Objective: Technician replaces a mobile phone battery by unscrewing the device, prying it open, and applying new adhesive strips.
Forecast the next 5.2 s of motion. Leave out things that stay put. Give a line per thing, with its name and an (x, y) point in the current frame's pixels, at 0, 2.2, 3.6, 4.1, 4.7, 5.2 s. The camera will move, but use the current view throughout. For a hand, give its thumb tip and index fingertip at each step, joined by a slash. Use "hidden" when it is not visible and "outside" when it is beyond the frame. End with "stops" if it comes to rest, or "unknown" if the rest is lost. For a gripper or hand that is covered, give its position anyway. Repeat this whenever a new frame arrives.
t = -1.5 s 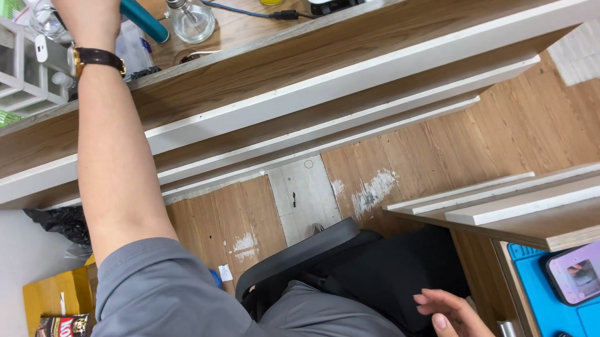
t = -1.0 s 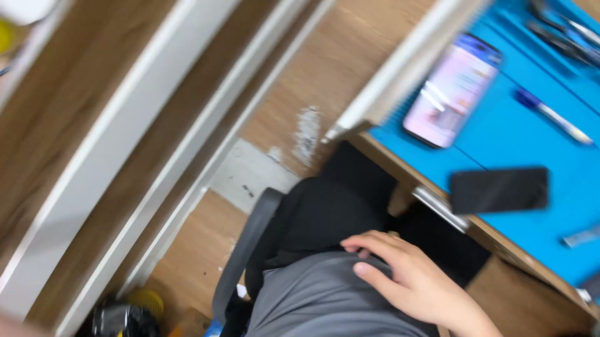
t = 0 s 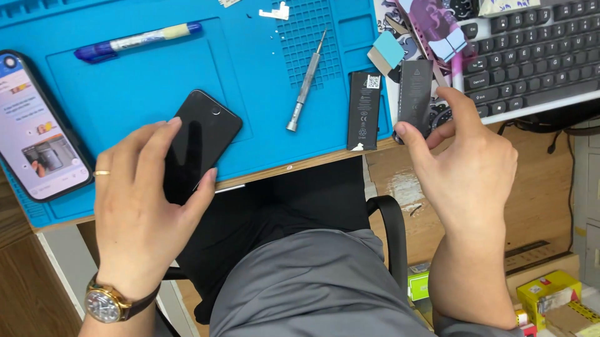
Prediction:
black smartphone: (195, 142) (168, 151) stops
dark gray replacement battery: (414, 96) (227, 196) (227, 180) (227, 180) (227, 180) (256, 161)
pink battery adhesive strip sheet: (434, 26) (434, 26) (434, 26) (434, 19) (433, 9) (433, 52)
clear battery protective film: hidden hidden outside (77, 237) hidden hidden
left hand: (207, 169)/(173, 122) outside outside (70, 272)/(69, 269) (22, 327)/(20, 323) (236, 179)/(220, 155)
right hand: (400, 126)/(439, 92) (257, 179)/(252, 171) (325, 128)/(333, 133) unknown

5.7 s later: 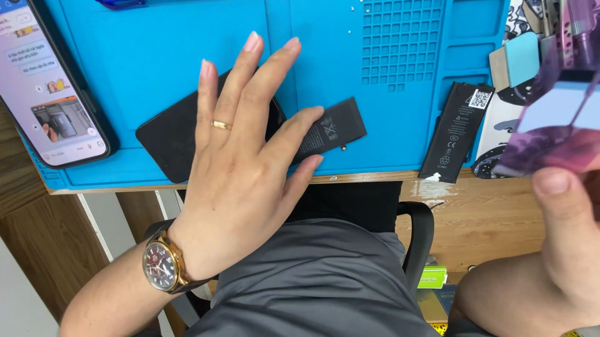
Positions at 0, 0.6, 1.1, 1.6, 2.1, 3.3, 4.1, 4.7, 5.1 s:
pink battery adhesive strip sheet: (558, 108) (261, 274) (193, 269) (179, 285) (181, 269) (182, 267) (142, 278) (195, 274) (190, 268)
left hand: (318, 149)/(316, 118) (231, 244)/(250, 250) (204, 261)/(202, 265) (209, 278)/(200, 255) (215, 279)/(205, 236) (193, 273)/(195, 245) (169, 304)/(190, 297) (209, 281)/(210, 262) (208, 268)/(210, 259)
right hand: (551, 172)/(552, 149) (314, 253)/(314, 248) (268, 271)/(261, 262) (219, 258)/(218, 261) (217, 250)/(234, 256) (225, 263)/(229, 272) (227, 278)/(232, 229) (240, 256)/(243, 227) (231, 249)/(233, 231)

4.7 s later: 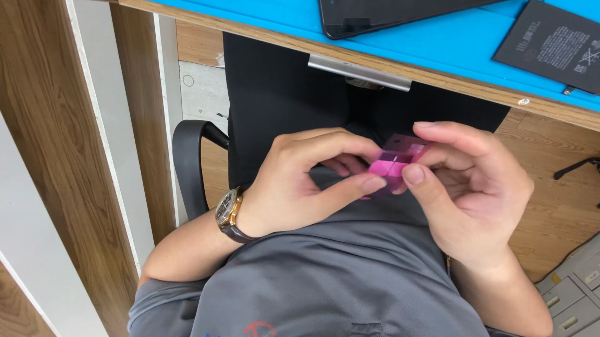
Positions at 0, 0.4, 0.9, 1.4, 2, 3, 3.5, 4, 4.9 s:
pink battery adhesive strip sheet: (392, 166) (394, 156) (396, 155) (376, 155) (376, 160) (376, 212) (370, 154) (349, 118) (422, 116)
left hand: (380, 184)/(381, 160) (383, 168)/(391, 156) (386, 176)/(395, 144) (368, 146)/(370, 160) (367, 143)/(368, 162) (376, 163)/(401, 143) (369, 164)/(342, 144) (369, 172)/(361, 87) (375, 183)/(394, 107)
right hand: (408, 166)/(424, 129) (400, 154)/(421, 129) (397, 166)/(403, 171) (393, 165)/(383, 175) (390, 166)/(388, 179) (439, 177)/(456, 175) (467, 185)/(433, 149) (403, 186)/(409, 177) (407, 161)/(414, 156)

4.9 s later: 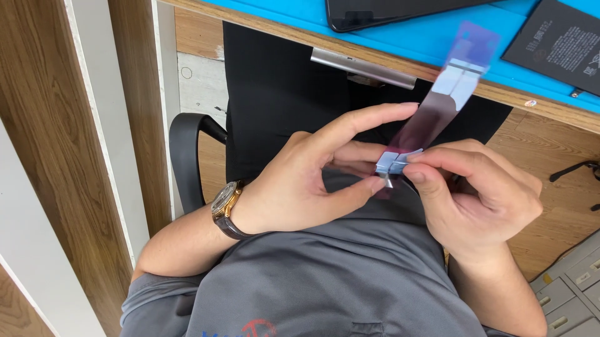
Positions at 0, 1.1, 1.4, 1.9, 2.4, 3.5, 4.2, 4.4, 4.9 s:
pink battery adhesive strip sheet: (431, 117) (382, 175) (374, 180) (378, 216) (229, 253) (213, 289) (422, 211) (440, 223) (442, 245)
left hand: (380, 185)/(403, 108) (310, 194)/(356, 122) (314, 202)/(326, 113) (278, 243)/(311, 130) (154, 185)/(162, 182) (80, 191)/(95, 188) (406, 215)/(404, 219) (415, 206)/(404, 211) (433, 251)/(427, 200)

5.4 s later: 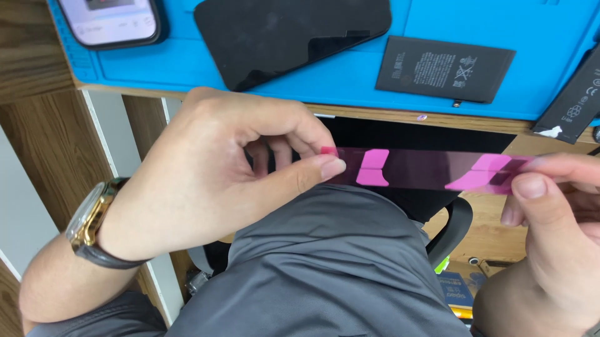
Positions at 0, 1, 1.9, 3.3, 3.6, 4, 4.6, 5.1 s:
pink battery adhesive strip sheet: (424, 170) (460, 59) (456, 55) (455, 56) (455, 67) (454, 60) stops
left hand: (338, 157)/(329, 166) (378, 38)/outside (365, 24)/outside (365, 28)/outside (362, 49)/outside (362, 30)/outside (358, 7)/outside (367, 15)/outside
right hand: (525, 176)/(527, 164) (528, 94)/(583, 59) (526, 85)/(585, 54) (523, 87)/(585, 56) (533, 91)/(590, 64) (527, 84)/(586, 56) (523, 89)/(587, 55) (525, 92)/(584, 61)

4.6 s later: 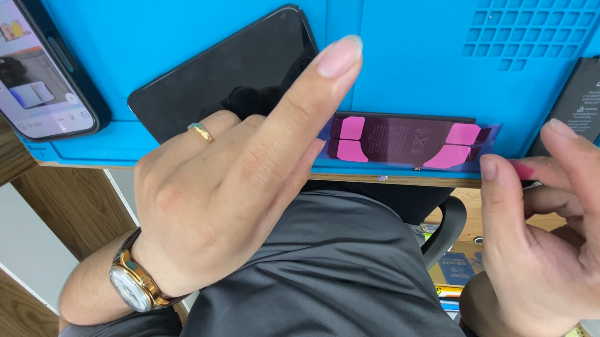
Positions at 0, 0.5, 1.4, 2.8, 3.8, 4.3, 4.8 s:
pink battery adhesive strip sheet: (405, 141) (406, 142) (405, 142) (439, 146) (514, 252) (531, 243) (468, 174)
left hand: (286, 109)/(331, 76) (296, 118)/(334, 73) (313, 131)/(342, 112) (405, 224)/(401, 122) (410, 265)/(428, 178) (464, 275)/(504, 193) (431, 248)/(418, 144)
right hand: (491, 153)/(556, 129) (493, 155)/(554, 135) (487, 153)/(544, 130) (481, 202)/(520, 155) outside outside (496, 257)/(529, 169)

